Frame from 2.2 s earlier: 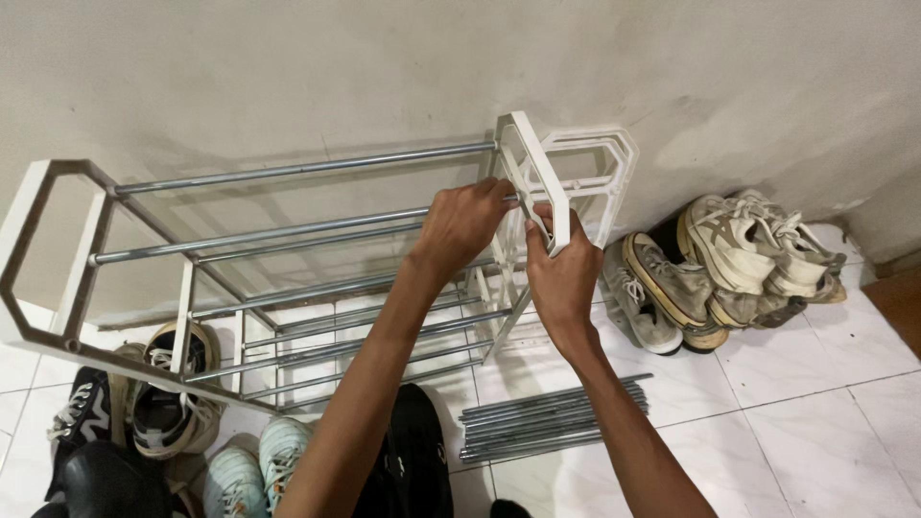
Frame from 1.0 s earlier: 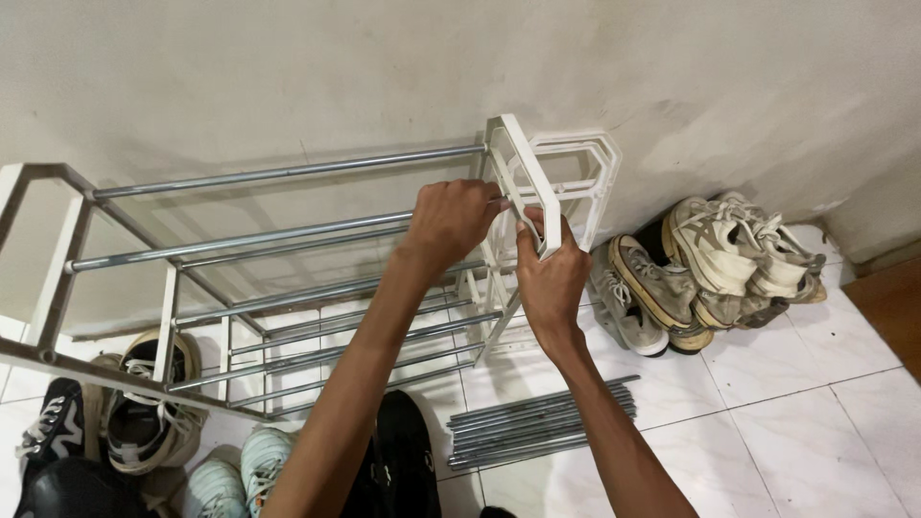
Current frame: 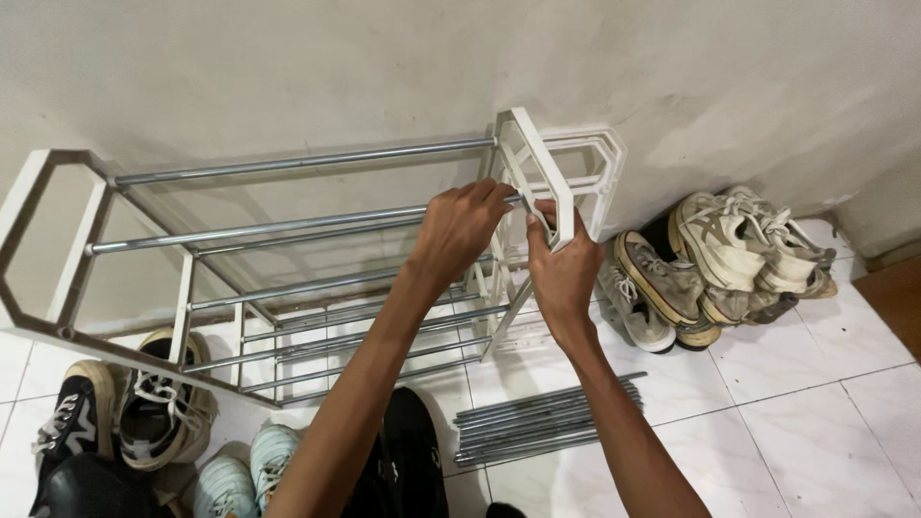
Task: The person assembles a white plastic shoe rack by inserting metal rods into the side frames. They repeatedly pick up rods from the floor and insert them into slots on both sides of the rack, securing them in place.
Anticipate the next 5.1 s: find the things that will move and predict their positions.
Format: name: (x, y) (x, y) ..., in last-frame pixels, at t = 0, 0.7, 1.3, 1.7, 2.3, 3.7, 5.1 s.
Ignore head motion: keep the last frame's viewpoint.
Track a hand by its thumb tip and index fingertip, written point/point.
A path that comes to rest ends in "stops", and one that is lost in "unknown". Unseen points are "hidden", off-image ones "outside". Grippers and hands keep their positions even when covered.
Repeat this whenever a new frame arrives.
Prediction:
silver metal rod: (307, 223) (315, 217) (323, 213) (334, 223) (352, 246) (328, 242) (350, 240)
left hand: (507, 208)/(504, 198) (502, 198)/(524, 172) (494, 199)/(488, 182) (378, 223)/(364, 223) (134, 289)/(111, 249) (81, 340)/(61, 340) (83, 341)/(69, 347)
right hand: (532, 220)/(538, 206) (534, 212)/(540, 203) (551, 218)/(584, 193) (438, 241)/(441, 213) (220, 294)/(217, 266) (119, 306)/(148, 291) (170, 290)/(209, 284)

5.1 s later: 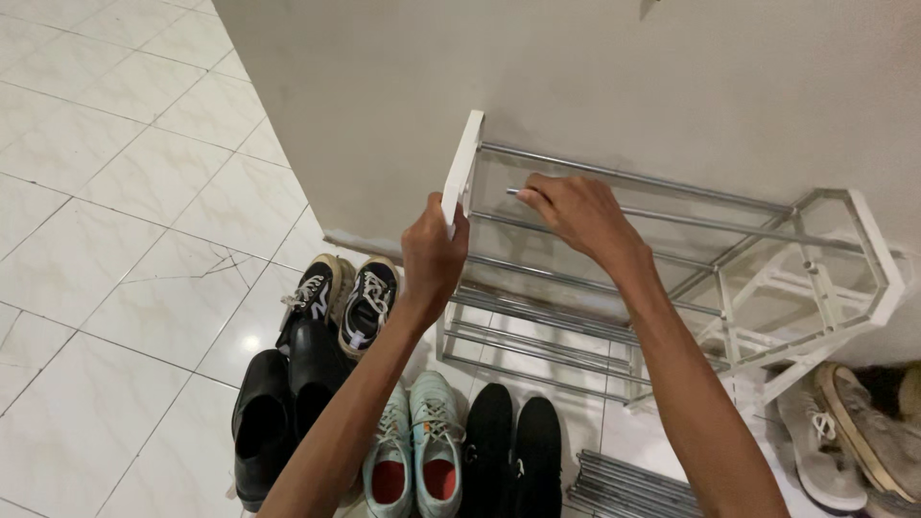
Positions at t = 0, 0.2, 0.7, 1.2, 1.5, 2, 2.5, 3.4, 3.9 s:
silver metal rod: (684, 220) (672, 226) (672, 244) (576, 357) (638, 402) (733, 449) (742, 446) (700, 439) (695, 444)
left hand: (459, 207)/(451, 207) (476, 202)/(453, 165) (462, 243)/(482, 232) (389, 317)/(397, 299) (460, 347)/(472, 330) (581, 401)/(596, 392) (623, 412)/(634, 406) (603, 423)/(615, 415) (599, 419)/(609, 415)
right hand: (523, 198)/(537, 207) (502, 221)/(511, 220) (511, 254)/(511, 232) (601, 344)/(599, 327) (662, 395)/(653, 381) (745, 464)/(729, 443) (745, 458)/(745, 455) (703, 447)/(701, 442) (702, 451)/(701, 438)

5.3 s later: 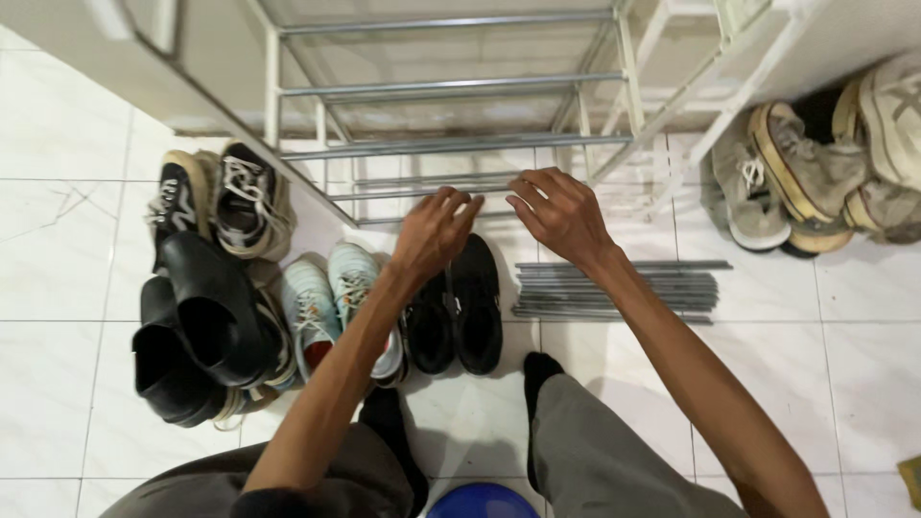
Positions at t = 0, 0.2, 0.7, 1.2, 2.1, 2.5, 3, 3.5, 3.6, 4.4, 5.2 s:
left hand: (468, 219)/(479, 196) (401, 175)/(410, 151) (342, 172)/(342, 158) (331, 167)/(331, 143) (308, 94)/(276, 29) (311, 70)/(266, 8) (283, 64)/outside (276, 52)/outside (277, 56)/outside (265, 52)/outside (266, 47)/outside
right hand: (513, 200)/(516, 188) (476, 180)/(480, 165) (481, 192)/(449, 173) (473, 223)/(441, 206) (414, 173)/(407, 167) (330, 46)/outside (300, 14)/(309, 10) (285, 5)/outside (284, 3)/(304, 3) (277, 0)/outside (287, 2)/(323, 4)

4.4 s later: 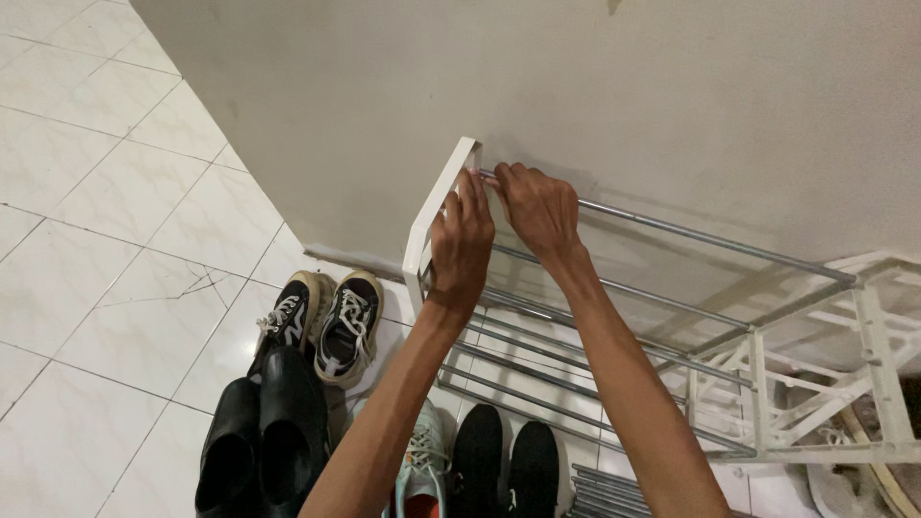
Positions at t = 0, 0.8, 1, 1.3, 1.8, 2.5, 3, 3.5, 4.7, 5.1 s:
silver metal rod: (662, 226) (672, 230) (677, 233) (677, 239) (705, 248) (717, 222) (715, 211) (746, 207) (753, 203) (825, 215)
left hand: (458, 213)/(467, 166) (462, 211)/(468, 165) (458, 221)/(467, 166) (461, 216)/(464, 169) (526, 210)/(539, 175) (754, 254)/(772, 230) (785, 261)/(802, 238) (877, 283)/(896, 263) (868, 271)/(858, 262) outside
right hand: (484, 179)/(505, 180) (490, 181)/(513, 187) (496, 179)/(511, 201) (488, 179)/(514, 187) (602, 217)/(613, 213) (792, 294)/(829, 267) outside (907, 274)/(906, 275) (908, 273)/(903, 291) (920, 280)/(906, 292)

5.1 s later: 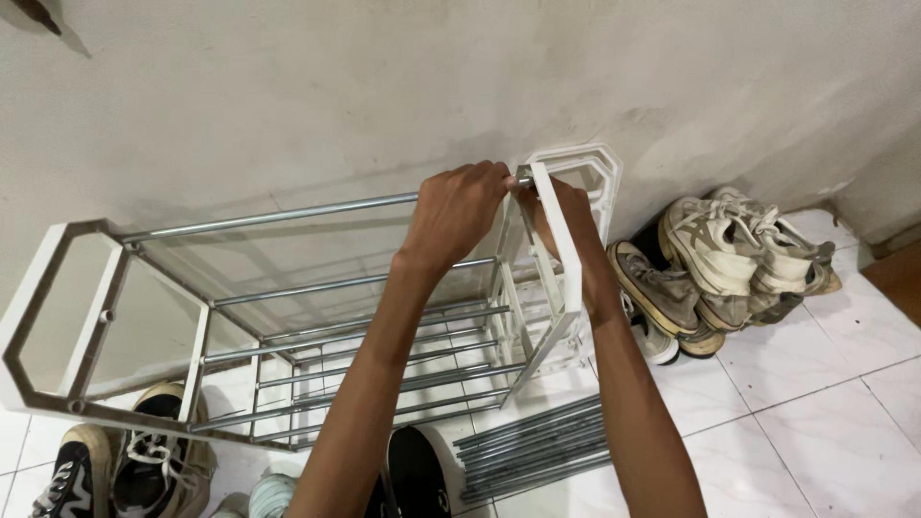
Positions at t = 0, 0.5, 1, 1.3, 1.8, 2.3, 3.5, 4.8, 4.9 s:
silver metal rod: (319, 210) (322, 226) (377, 312) (472, 401) (552, 435) (550, 444) (559, 427) hidden hidden
left hand: (510, 180)/(496, 188) (505, 217)/(495, 208) (581, 303)/(591, 276) (661, 390)/(685, 365) (577, 440)/(588, 424) (566, 447)/(576, 434) (509, 450)/(519, 428) (499, 460)/(505, 436) (476, 451)/(484, 430)
right hand: (518, 188)/(527, 198) (523, 192)/(526, 188) (634, 295)/(604, 278) (715, 367)/(683, 356) (714, 400)/(699, 401) (601, 443)/(591, 427) (587, 422)/(583, 409) (523, 442)/(521, 431) (505, 442)/(505, 428)

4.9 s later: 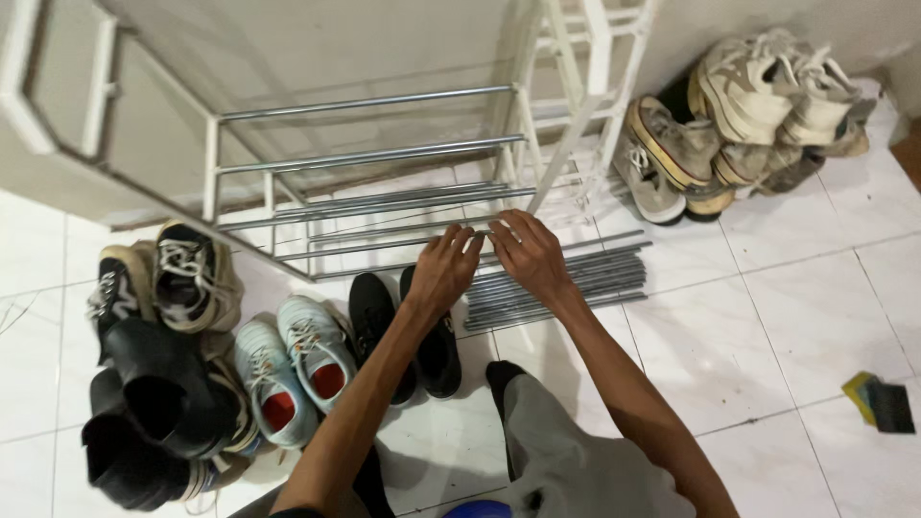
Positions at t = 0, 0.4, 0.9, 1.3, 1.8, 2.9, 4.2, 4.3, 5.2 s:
silver metal rod: (376, 207) (376, 207) (378, 199) (371, 202) (356, 206) (357, 201) (359, 196) stops
left hand: (470, 252)/(478, 233) (340, 225)/(343, 192) (246, 260)/(242, 234) (209, 228)/(178, 215) (208, 227)/(187, 213) (200, 223)/(187, 214) stops
right hand: (494, 236)/(494, 223) (402, 222)/(398, 197) (287, 225)/(294, 210) (228, 233)/(234, 222) (211, 235)/(222, 233) (223, 224)/(221, 224) (214, 230)/(234, 226) (218, 228)/(230, 222) (218, 230)/(220, 219)

